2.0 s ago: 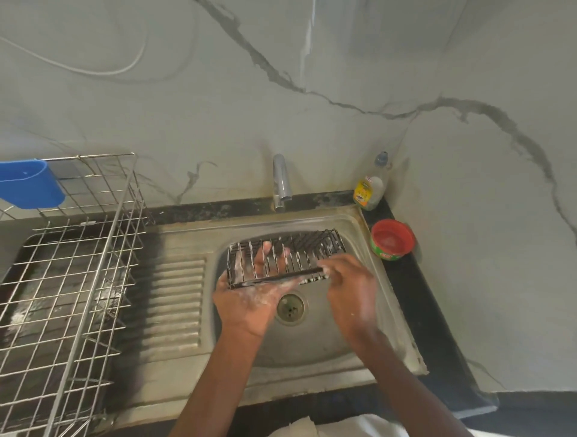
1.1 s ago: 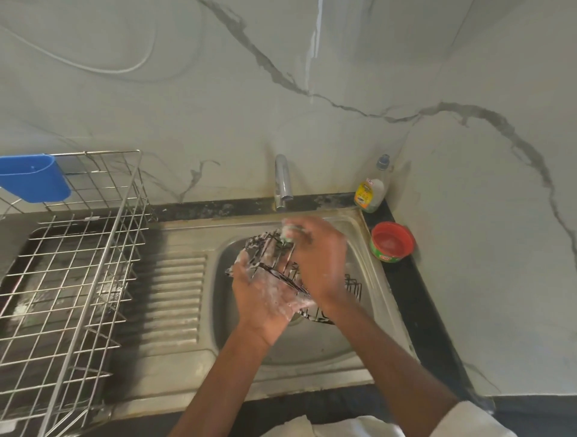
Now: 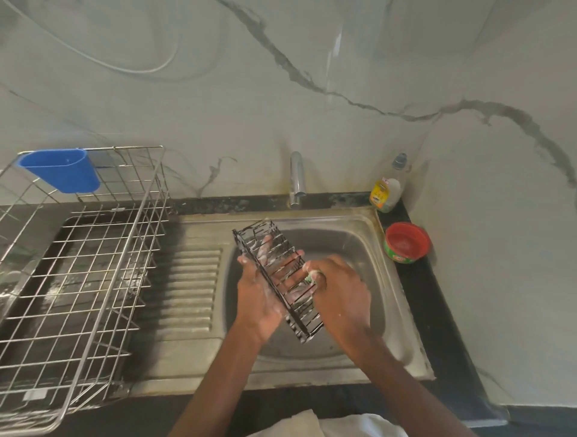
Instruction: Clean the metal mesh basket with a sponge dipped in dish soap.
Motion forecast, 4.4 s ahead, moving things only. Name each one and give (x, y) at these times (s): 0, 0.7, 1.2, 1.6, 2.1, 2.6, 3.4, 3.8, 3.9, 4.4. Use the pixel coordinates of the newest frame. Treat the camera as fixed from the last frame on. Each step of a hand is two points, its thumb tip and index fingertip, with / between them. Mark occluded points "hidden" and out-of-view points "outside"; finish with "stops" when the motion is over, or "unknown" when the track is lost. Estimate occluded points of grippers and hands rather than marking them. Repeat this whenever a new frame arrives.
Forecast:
black wire mesh basket: (279, 278) (267, 275) (274, 286) (282, 282) (273, 267) (282, 275) (272, 273) (269, 281) (268, 273) (267, 287)
small soapy green sponge: (313, 276) (283, 271) (276, 261) (298, 245) (271, 291) (287, 267) (270, 283) (267, 277) (266, 302) (283, 297)
left hand: (244, 253)/(272, 241) (240, 256)/(282, 248) (258, 258)/(291, 258) (252, 253)/(295, 257) (255, 248)/(289, 242) (275, 251)/(300, 250) (250, 252)/(303, 254) (245, 253)/(295, 257) (240, 249)/(283, 250) (236, 275)/(262, 260)
right hand: (323, 273)/(309, 265) (294, 268)/(283, 261) (275, 264)/(265, 252) (300, 249)/(288, 240) (281, 292)/(265, 291) (296, 257)/(286, 251) (284, 281)/(271, 278) (281, 282)/(266, 277) (278, 297)/(261, 296) (290, 299)/(279, 297)

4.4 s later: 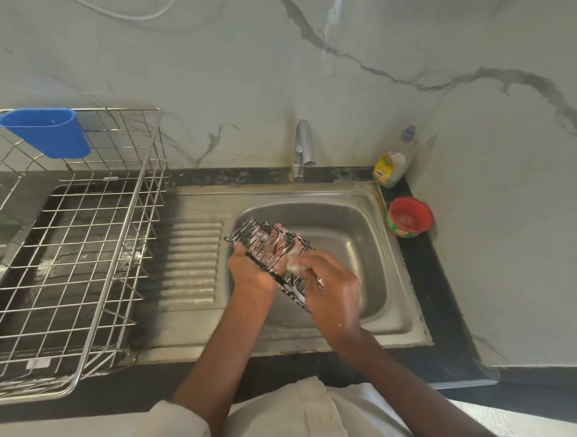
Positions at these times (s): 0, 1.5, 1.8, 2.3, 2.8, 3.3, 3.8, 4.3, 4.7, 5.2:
black wire mesh basket: (274, 259) (286, 248) (281, 244) (270, 245) (273, 251) (280, 249) (287, 247) (308, 243) (305, 246) (300, 243)
small soapy green sponge: (295, 267) (320, 246) (314, 246) (308, 252) (288, 274) (319, 228) (311, 223) (316, 229) (328, 232) (332, 237)
left hand: (243, 245)/(269, 231) (274, 213)/(293, 219) (262, 224)/(284, 221) (245, 236)/(268, 222) (245, 244)/(266, 234) (251, 231)/(275, 225) (265, 240)/(289, 239) (270, 196)/(264, 200) (287, 216)/(289, 221) (274, 214)/(280, 227)
right hand: (301, 269)/(292, 266) (328, 248)/(313, 239) (317, 255)/(308, 247) (310, 256)/(302, 249) (289, 271)/(283, 265) (322, 225)/(316, 221) (315, 223)/(305, 220) (318, 226)/(313, 227) (332, 234)/(325, 231) (334, 239)/(320, 229)

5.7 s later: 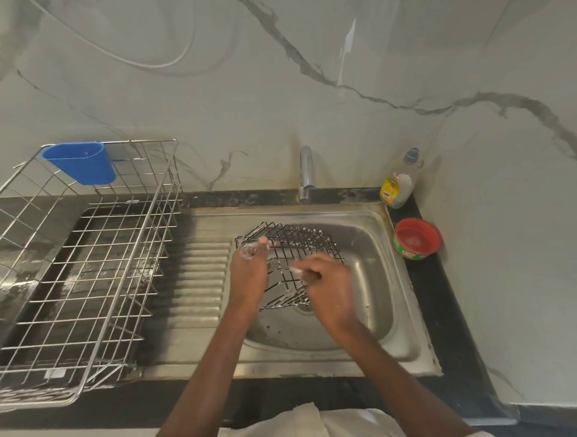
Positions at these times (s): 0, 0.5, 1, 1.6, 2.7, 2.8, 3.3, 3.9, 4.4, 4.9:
black wire mesh basket: (288, 265) (296, 268) (305, 268) (307, 267) (304, 266) (303, 267) (299, 265) (305, 265) (306, 264) (300, 262)
small soapy green sponge: (298, 271) (288, 281) (306, 261) (291, 248) (350, 252) (355, 260) (335, 272) (359, 234) (316, 238) (335, 240)
left hand: (265, 233)/(277, 252) (264, 240)/(270, 254) (270, 242)/(278, 252) (263, 238)/(285, 255) (269, 239)/(280, 253) (266, 240)/(274, 254) (259, 242)/(267, 253) (263, 243)/(272, 257) (241, 234)/(267, 254) (246, 232)/(265, 256)
right hand: (306, 273)/(294, 264) (304, 281)/(292, 276) (311, 262)/(299, 256) (300, 247)/(287, 242) (361, 258)/(346, 247) (366, 265)/(350, 254) (340, 278)/(324, 268) (360, 241)/(352, 229) (325, 242)/(312, 232) (347, 248)/(334, 235)

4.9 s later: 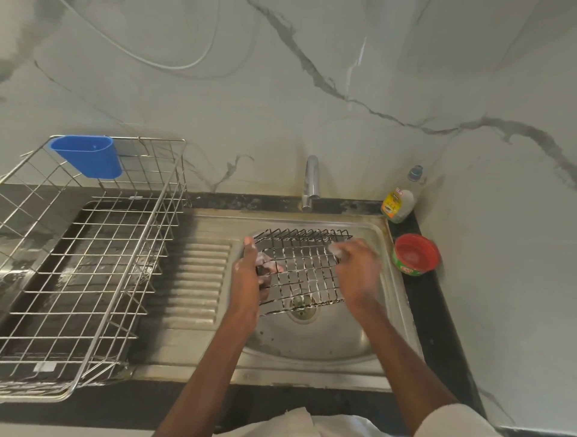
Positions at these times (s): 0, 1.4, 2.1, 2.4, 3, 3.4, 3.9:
black wire mesh basket: (301, 270) (311, 270) (318, 274) (315, 274) (304, 266) (324, 252) (310, 288)
small soapy green sponge: (336, 250) (357, 244) (377, 255) (320, 253) (366, 233) (350, 229) (314, 259)
left hand: (250, 237)/(267, 262) (260, 228)/(288, 256) (262, 235)/(286, 262) (266, 236)/(283, 267) (238, 252)/(253, 258) (248, 251)/(242, 242) (312, 236)/(310, 244)
right hand: (348, 259)/(335, 246) (363, 248)/(353, 236) (384, 257)/(375, 249) (337, 259)/(327, 246) (364, 242)/(354, 236) (350, 230)/(343, 224) (327, 262)/(317, 256)

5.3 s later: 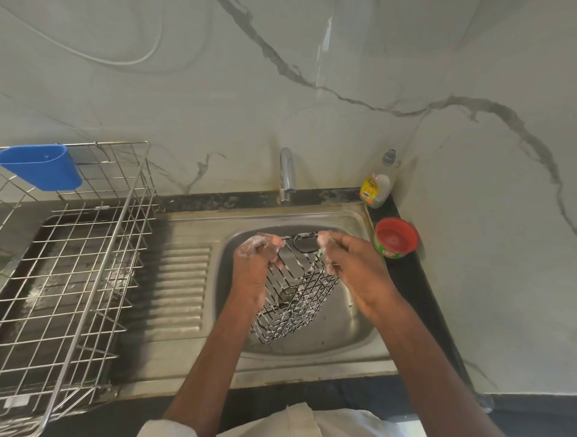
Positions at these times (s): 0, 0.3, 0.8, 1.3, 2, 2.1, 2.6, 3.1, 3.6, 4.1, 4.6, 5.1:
black wire mesh basket: (293, 287) (294, 289) (298, 296) (298, 294) (313, 302) (311, 296) (306, 277) (305, 276) (307, 269) (301, 279) stops
small soapy green sponge: (325, 252) (334, 249) (328, 262) (302, 263) (312, 250) (308, 251) (289, 263) (363, 281) (353, 290) (342, 249) (332, 262) (341, 260)
left hand: (283, 244)/(282, 243) (281, 248)/(281, 246) (284, 254)/(284, 254) (285, 252)/(286, 252) (287, 248)/(296, 254) (282, 248)/(294, 251) (268, 251)/(278, 247) (255, 262)/(263, 251) (255, 262)/(263, 253) (264, 262)/(264, 269) (280, 255)/(283, 269) (277, 275)/(269, 282)
right hand: (323, 242)/(318, 238) (326, 247)/(319, 246) (323, 268)/(321, 254) (311, 262)/(303, 259) (327, 262)/(314, 244) (321, 262)/(311, 251) (307, 276)/(292, 259) (372, 291)/(361, 278) (369, 305)/(351, 285) (344, 250)/(338, 248) (341, 262)/(333, 258) (339, 265)/(336, 256)

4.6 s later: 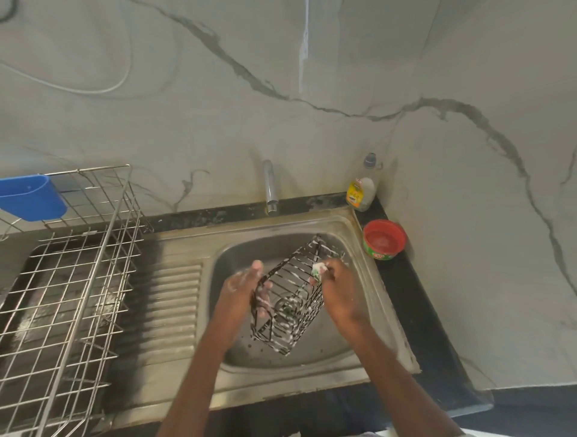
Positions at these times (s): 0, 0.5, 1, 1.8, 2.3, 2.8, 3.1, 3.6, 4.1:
black wire mesh basket: (294, 296) (295, 291) (277, 292) (273, 279) (269, 274) (266, 274) (264, 273) (266, 284) (264, 282)
small soapy green sponge: (319, 269) (329, 266) (338, 256) (273, 327) (274, 327) (260, 307) (260, 300) (244, 303) (234, 301)
left hand: (266, 268)/(271, 281) (266, 287)/(261, 294) (235, 275)/(257, 285) (225, 275)/(246, 275) (217, 266)/(241, 263) (212, 268)/(236, 265) (204, 267)/(234, 264) (207, 265)/(233, 258) (200, 268)/(232, 259)
right hand: (328, 269)/(321, 266) (327, 272)/(323, 263) (333, 260)/(334, 251) (280, 332)/(274, 325) (276, 321)/(271, 316) (264, 311)/(258, 308) (260, 301)/(257, 297) (248, 308)/(242, 308) (242, 297)/(238, 289)

